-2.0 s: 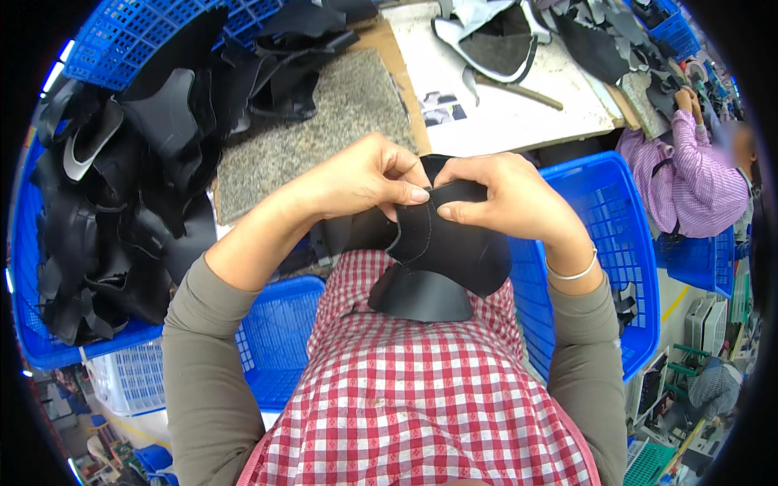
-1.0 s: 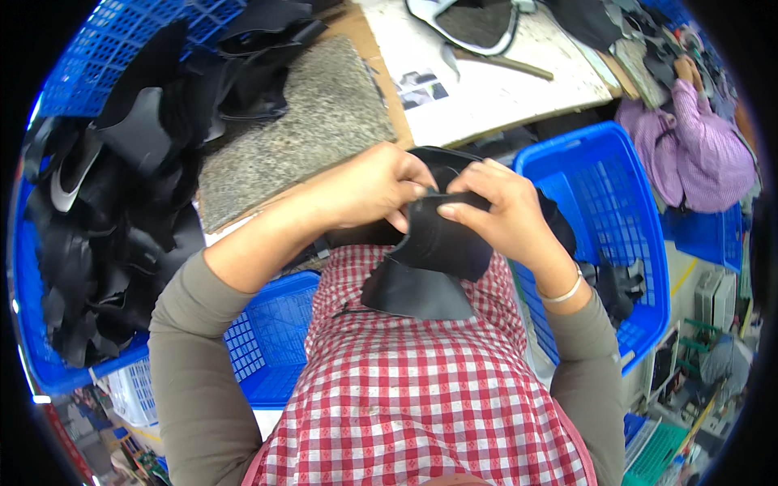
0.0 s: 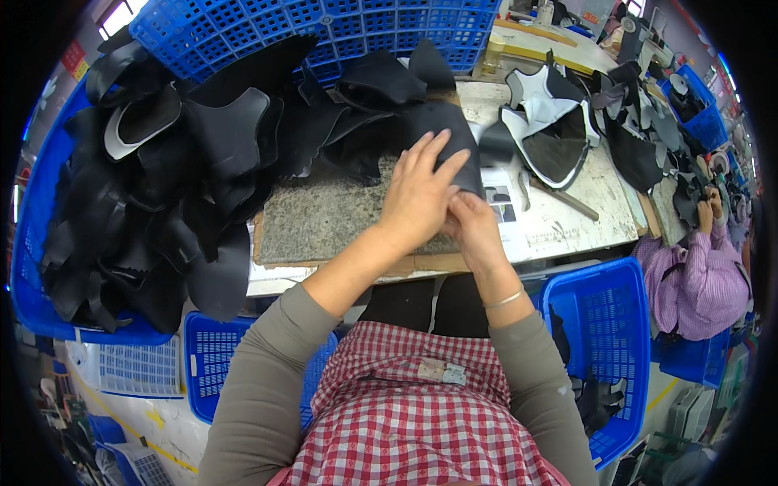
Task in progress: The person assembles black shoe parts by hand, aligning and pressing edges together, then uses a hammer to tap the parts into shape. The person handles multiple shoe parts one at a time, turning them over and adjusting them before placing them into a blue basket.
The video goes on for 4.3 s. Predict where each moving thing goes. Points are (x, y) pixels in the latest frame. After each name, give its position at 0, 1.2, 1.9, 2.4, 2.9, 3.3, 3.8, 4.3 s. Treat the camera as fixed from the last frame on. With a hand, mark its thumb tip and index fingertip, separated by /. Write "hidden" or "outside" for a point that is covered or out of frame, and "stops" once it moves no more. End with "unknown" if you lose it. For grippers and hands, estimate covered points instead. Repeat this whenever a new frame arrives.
black leather shoe upper: (440, 140) hidden (449, 183) stops
black leather shoe upper: (387, 77) (368, 204) (434, 340) (436, 348) (436, 342) (429, 342) (439, 339) (437, 339)
left hand: (456, 188)/(468, 153) (442, 73)/(462, 65) (440, 339)/(442, 326) (479, 314)/(471, 315) (469, 307)/(468, 310) (454, 311)/(455, 318) (481, 310)/(477, 312) (466, 308)/(476, 307)
right hand: (456, 193)/(441, 191) (437, 215)/(442, 166) (455, 335)/(462, 310) (471, 338)/(480, 325) (469, 328)/(482, 315) (467, 337)/(478, 328) (473, 333)/(488, 323) (474, 325)/(490, 320)

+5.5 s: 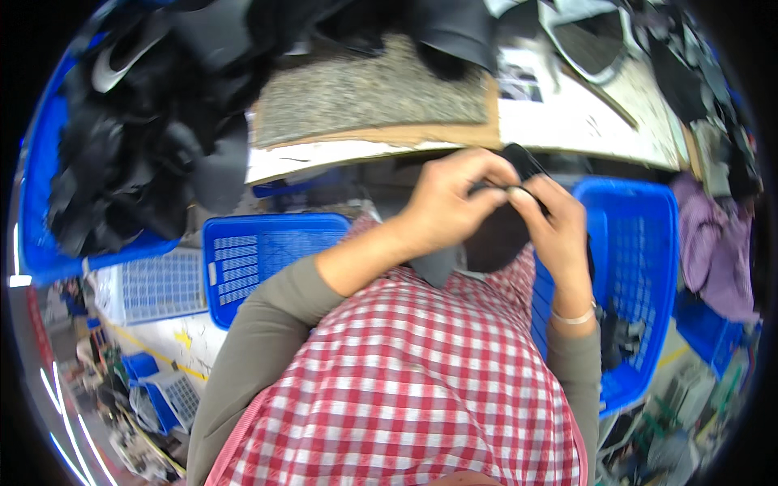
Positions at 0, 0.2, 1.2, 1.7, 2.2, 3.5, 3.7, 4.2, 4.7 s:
black leather shoe upper: (489, 225) (478, 229) (471, 220) (458, 219) (495, 199) (457, 184) (458, 180) (609, 140) outside
black leather shoe upper: (350, 27) (350, 27) (350, 27) (350, 27) (350, 27) (350, 27) (350, 27) (350, 27) outside
left hand: (500, 193)/(503, 176) (497, 203)/(493, 184) (512, 177)/(509, 176) (501, 172)/(500, 172) (483, 180)/(493, 164) (446, 149)/(439, 103) (444, 146)/(435, 101) (349, 86)/(331, 60) outside
right hand: (510, 195)/(520, 197) (505, 194)/(517, 203) (500, 203)/(514, 185) (492, 198)/(505, 181) (556, 182)/(555, 178) (560, 108)/(514, 109) (557, 135)/(533, 118) (693, 158)/(692, 129) outside

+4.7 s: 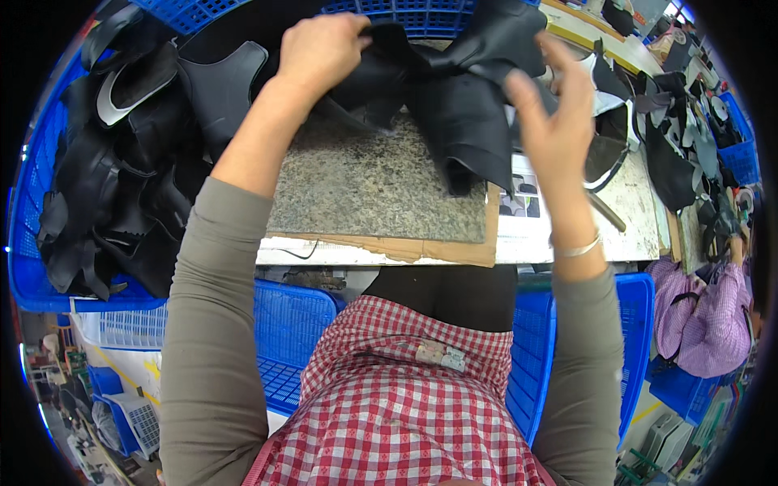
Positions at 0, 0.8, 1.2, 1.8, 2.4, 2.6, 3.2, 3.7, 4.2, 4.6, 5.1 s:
black leather shoe upper: (365, 79) (367, 174) (386, 216) (460, 167) (591, 301) (565, 316) (483, 325) (476, 321) (490, 320) (550, 292) (392, 46)
black shoe upper with white lining: (225, 87) (225, 87) (225, 87) (225, 87) (225, 87) (225, 87) (225, 87) (225, 87) (225, 87) (225, 87) (307, 177)
left hand: (364, 40)/(358, 24) (334, 103)/(339, 94) (353, 141)/(362, 125) (399, 179)/(390, 138) (582, 323)/(619, 267) (597, 322)/(612, 283) (526, 306)/(512, 302) (505, 281)/(502, 284) (498, 306)/(505, 294) (320, 241)/(298, 200) (263, 189)/(256, 168)
right hand: (514, 83)/(537, 53) (430, 250)/(471, 149) (412, 255)/(405, 204) (417, 358)/(439, 287) (631, 323)/(642, 299) (621, 309)/(622, 286) (516, 318)/(527, 300) (501, 310)/(513, 292) (506, 308)/(520, 291) (632, 349)/(655, 315) (428, 95)/(427, 85)

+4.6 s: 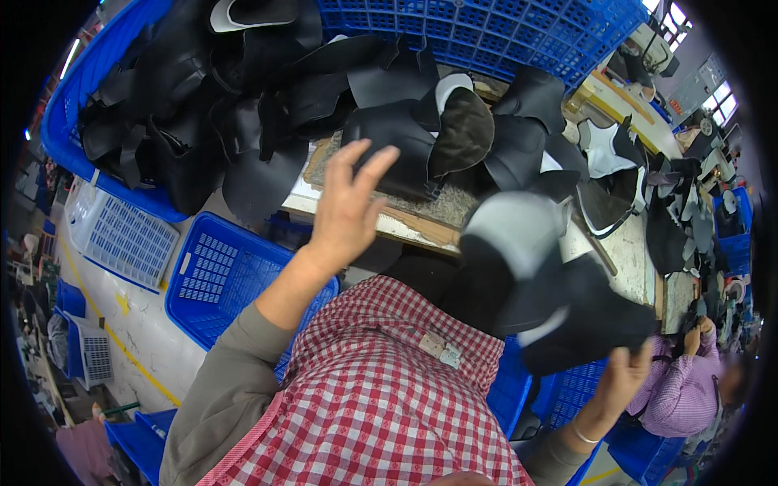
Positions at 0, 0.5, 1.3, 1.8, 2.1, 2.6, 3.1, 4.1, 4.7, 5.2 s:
hammer with wooden handle: (596, 247) (596, 247) (596, 247) (596, 247) (596, 247) (588, 235) (556, 242) (484, 216) (501, 228) (495, 228)
black leather shoe upper: (517, 152) (517, 152) (517, 152) (556, 154) (482, 183) (473, 163) (462, 163) (477, 178) (479, 169) (485, 170)
black leather shoe upper: (553, 292) (479, 76) stops
black shoe upper with white lining: (419, 140) (393, 143) (363, 58) (373, 69) (373, 69) (373, 69) (373, 69) (373, 69) (373, 69) (309, 152)
left hand: (384, 199)/(391, 155) (360, 138)/(354, 122) (346, 98)/(329, 84) (343, 129)/(315, 99) (457, 213)/(504, 191) (426, 158)/(467, 145) (407, 141)/(469, 146) (474, 157)/(477, 154) (435, 210)/(437, 175) (285, 149)/(255, 113)
right hand: (616, 348)/(636, 323) (501, 118)/(500, 112) (505, 227)/(554, 192) (571, 206)/(583, 184) (486, 223)/(500, 183) (593, 256)/(600, 234) (560, 270)/(565, 274) (490, 242)/(506, 246) (500, 254)/(513, 258) (490, 252)/(502, 258)

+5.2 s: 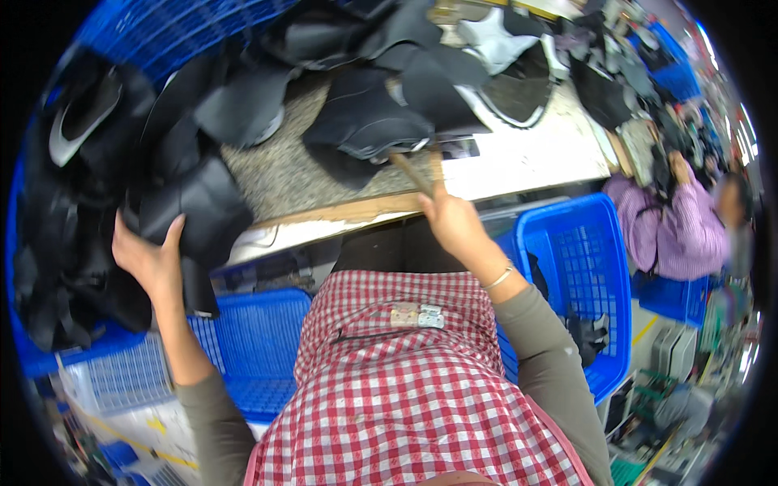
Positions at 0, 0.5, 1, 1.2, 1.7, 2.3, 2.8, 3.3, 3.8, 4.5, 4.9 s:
hammer with wooden handle: (411, 173) (398, 175) (400, 179) (401, 176) (427, 137) (423, 159) (410, 143) (414, 187) (410, 193) (408, 143) (396, 164)
black leather shoe upper: (365, 122) (365, 122) (365, 122) (368, 120) (366, 123) (373, 118) (277, 147) (312, 150) (337, 136) (324, 166) (321, 162)
black shoe upper with white lining: (192, 216) (187, 104) (456, 50) (472, 126) stops
left hand: (176, 223)/(132, 212) (127, 87)/(115, 79) (356, 149)/(335, 83) (351, 137)/(374, 103) (380, 92)/(376, 75) (345, 153)/(326, 137) (351, 54)/(358, 37) (301, 134)/(301, 82) (308, 156)/(353, 110) (319, 179)/(307, 138) (320, 182)/(307, 138)
right hand: (420, 198)/(436, 196) (411, 200)/(423, 193) (412, 203)/(425, 199) (417, 203)/(430, 197) (436, 168)/(454, 167) (431, 186)/(445, 186) (429, 185)/(446, 179) (424, 213)/(440, 208) (425, 220)/(442, 219) (420, 178)/(435, 170) (415, 184)/(434, 183)

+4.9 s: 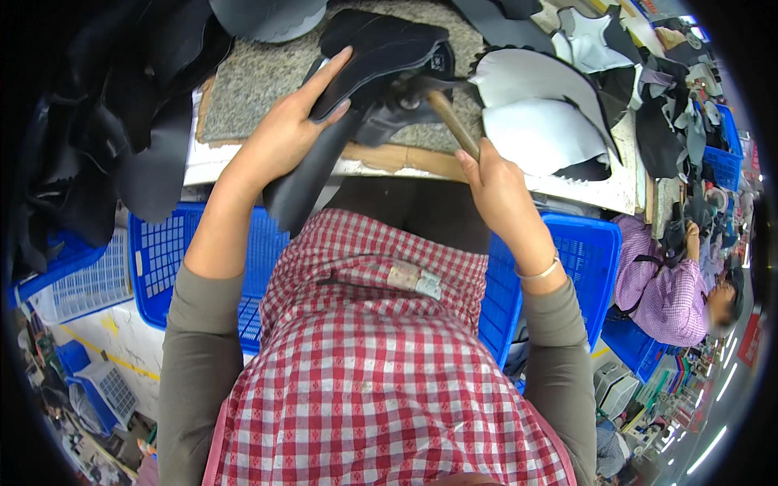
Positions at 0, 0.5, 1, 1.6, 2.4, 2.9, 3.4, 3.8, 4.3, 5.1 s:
hammer with wooden handle: (450, 119) (437, 188) (442, 235) (570, 196) (528, 230) (513, 219) (539, 182) (485, 120) (493, 115) (452, 135)
black leather shoe upper: (362, 85) (270, 184) hidden hidden hidden hidden (231, 255) stops
black shoe upper with white lining: (543, 115) (543, 115) (543, 115) (560, 118) (570, 74) (478, 74) (478, 73) (448, 72) (440, 73) (451, 90)
left hand: (351, 108)/(352, 50) (222, 246)/(219, 187) (356, 27)/(384, 4) (500, 81)/(500, 91) (534, 7)/(499, 17) (343, 31)/outside (349, 80)/(400, 20) (388, 81)/(411, 28) (397, 75)/(407, 30) (388, 81)/(412, 36)
right hand: (463, 150)/(482, 155) (453, 231)/(465, 228) (447, 272)/(442, 268) (561, 209)/(546, 207) (518, 253)/(512, 239) (499, 244)/(489, 239) (527, 211)/(514, 221) (488, 157)/(503, 164) (495, 152)/(511, 160) (464, 168)/(481, 168)

